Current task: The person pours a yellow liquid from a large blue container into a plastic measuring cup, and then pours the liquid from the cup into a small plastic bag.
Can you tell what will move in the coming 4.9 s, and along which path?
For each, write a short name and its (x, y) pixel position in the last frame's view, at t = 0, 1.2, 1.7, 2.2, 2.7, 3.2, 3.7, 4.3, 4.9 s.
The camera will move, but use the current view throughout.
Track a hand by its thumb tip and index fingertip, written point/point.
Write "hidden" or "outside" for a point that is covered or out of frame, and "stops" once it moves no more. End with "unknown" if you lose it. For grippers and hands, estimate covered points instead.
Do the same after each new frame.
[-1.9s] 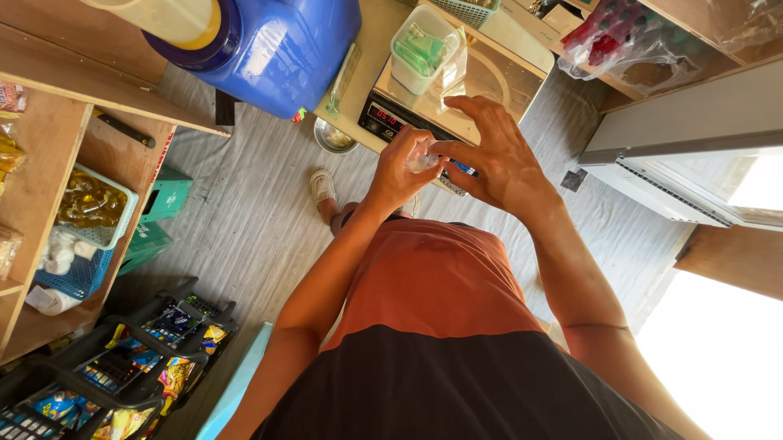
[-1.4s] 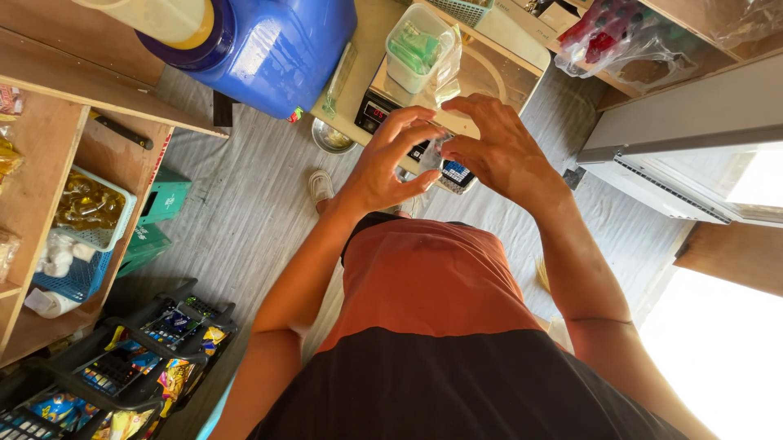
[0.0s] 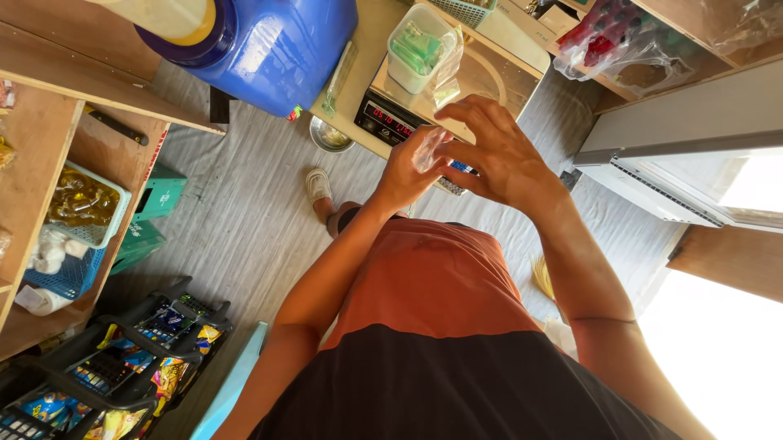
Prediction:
translucent plastic measuring cup: (161, 15) (161, 15) (161, 15) (161, 15) (161, 15) (161, 15) outside outside outside
small clear plastic bag: (427, 150) (371, 151) (276, 132) (179, 101) (133, 77) (132, 67) (128, 63) (143, 68) (152, 71)
left hand: (449, 164)/(446, 131) (393, 156)/(389, 128) (301, 124)/(285, 112) (208, 94)/(184, 80) (166, 73)/(140, 56) (163, 63)/(136, 46) (161, 60)/(131, 43) (172, 67)/(144, 44) (182, 68)/(154, 47)
right hand: (447, 170)/(442, 151) (384, 167)/(378, 154) (304, 105)/(299, 80) (200, 50)/outside (213, 18)/outside (183, 41)/outside (154, 14)/outside (180, 51)/outside (175, 47)/outside

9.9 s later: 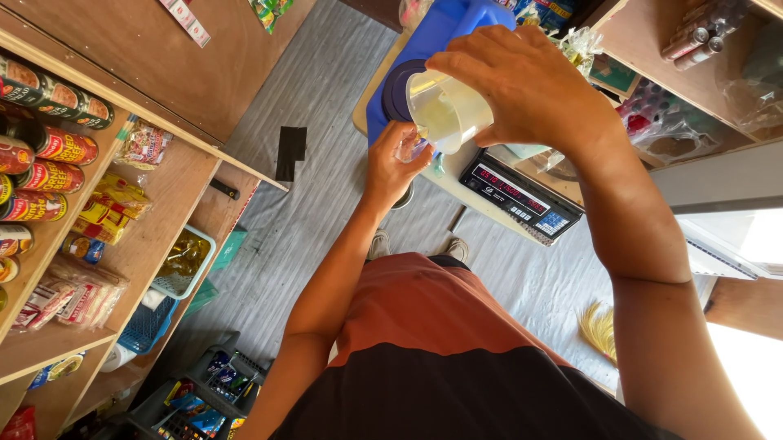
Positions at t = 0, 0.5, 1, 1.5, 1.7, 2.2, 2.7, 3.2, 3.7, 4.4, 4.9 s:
translucent plastic measuring cup: (451, 106) (450, 105) (450, 101) (451, 101) (451, 101) (451, 100) (452, 99) (453, 96) (451, 82) stops
left hand: (432, 148)/(422, 132) (432, 148)/(422, 131) (433, 150)/(424, 131) (435, 150)/(425, 130) (435, 150)/(425, 131) (436, 150)/(426, 132) (438, 149)/(427, 132) (437, 149)/(428, 131) (442, 150)/(436, 121) (441, 149)/(435, 127) (441, 152)/(433, 127)
right hand: (482, 134)/(436, 63) (481, 133)/(432, 63) (479, 133)/(427, 67) (479, 131)/(427, 68) (475, 129)/(425, 69) (479, 131)/(426, 69) (480, 124)/(425, 71) (479, 123)/(421, 76) (476, 113)/(409, 92) (476, 109)/(400, 105) (474, 114)/(398, 108)

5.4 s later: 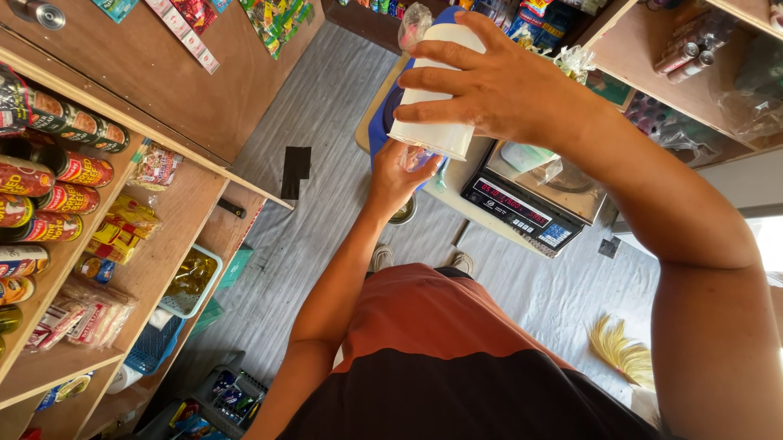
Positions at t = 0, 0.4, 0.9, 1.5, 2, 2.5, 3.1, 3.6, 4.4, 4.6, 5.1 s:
translucent plastic measuring cup: (440, 92) (441, 91) (441, 89) (441, 90) (442, 92) (442, 91) (441, 93) (456, 106) (444, 85) stops
small clear plastic bag: (416, 159) (415, 158) (416, 157) (415, 157) (415, 156) (415, 156) (414, 156) (413, 155) (406, 187) (424, 187) (440, 195)
left hand: (441, 160)/(431, 138) (441, 160)/(433, 135) (440, 160)/(433, 136) (439, 159)/(432, 134) (438, 158)/(431, 134) (439, 158)/(431, 133) (439, 158)/(432, 135) (437, 159)/(426, 142) (410, 140)/(421, 148) (431, 148)/(446, 151) (451, 190)/(456, 158)
right hand: (462, 119)/(395, 118) (475, 123)/(395, 118) (470, 121)/(395, 116) (463, 120)/(397, 118) (466, 121)/(399, 121) (463, 121)/(399, 121) (466, 120)/(397, 121) (462, 145)/(443, 68) (471, 115)/(519, 55) (463, 150)/(467, 137) (445, 182)/(442, 174)

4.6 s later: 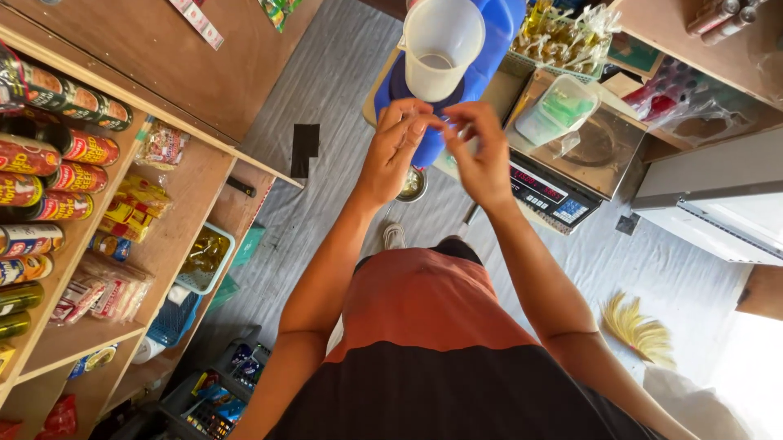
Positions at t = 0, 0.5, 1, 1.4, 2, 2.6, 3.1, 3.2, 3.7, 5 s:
small clear plastic bag: (416, 165) (432, 173) (439, 198) (458, 203) (443, 212) (409, 229) (421, 225) (411, 212) (420, 205) (427, 228)
left hand: (421, 123)/(438, 126) (443, 167)/(448, 133) (446, 189)/(445, 196) (468, 205)/(467, 215) (441, 184)/(454, 202) (394, 204)/(416, 217) (401, 199)/(430, 204) (399, 194)/(426, 199) (399, 175)/(420, 184) (413, 196)/(435, 206)
right hand: (457, 124)/(461, 110) (437, 159)/(434, 151) (435, 175)/(428, 175) (463, 187)/(450, 197) (440, 235)/(452, 207) (404, 260)/(426, 233) (436, 260)/(408, 254) (428, 256)/(418, 241) (414, 243)/(438, 207) (438, 250)/(435, 220)

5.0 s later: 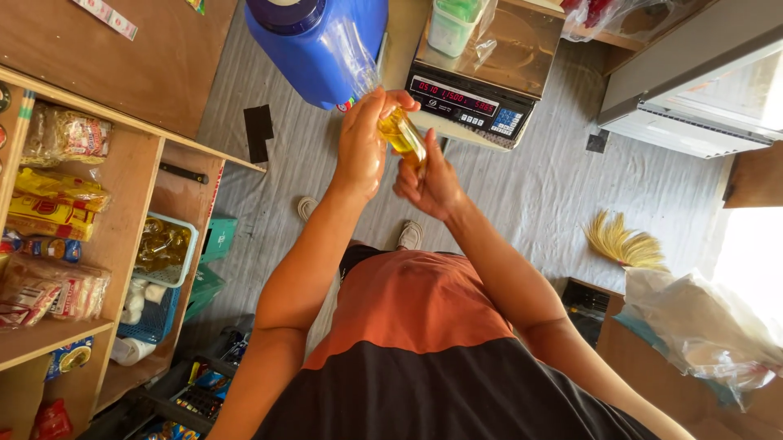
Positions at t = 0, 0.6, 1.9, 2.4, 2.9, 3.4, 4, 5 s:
left hand: (372, 91)/(397, 99) (373, 98)/(395, 106) (386, 99)/(397, 117) (379, 100)/(395, 113) (384, 100)/(394, 119) (381, 99)/(396, 115) (381, 100)/(403, 112) (373, 103)/(390, 117)
right hand: (414, 152)/(406, 127) (418, 155)/(411, 135) (414, 165)/(426, 137) (401, 176)/(424, 141) (403, 174)/(429, 134) (429, 160)/(414, 143) (411, 170)/(422, 136) (404, 169)/(420, 144)

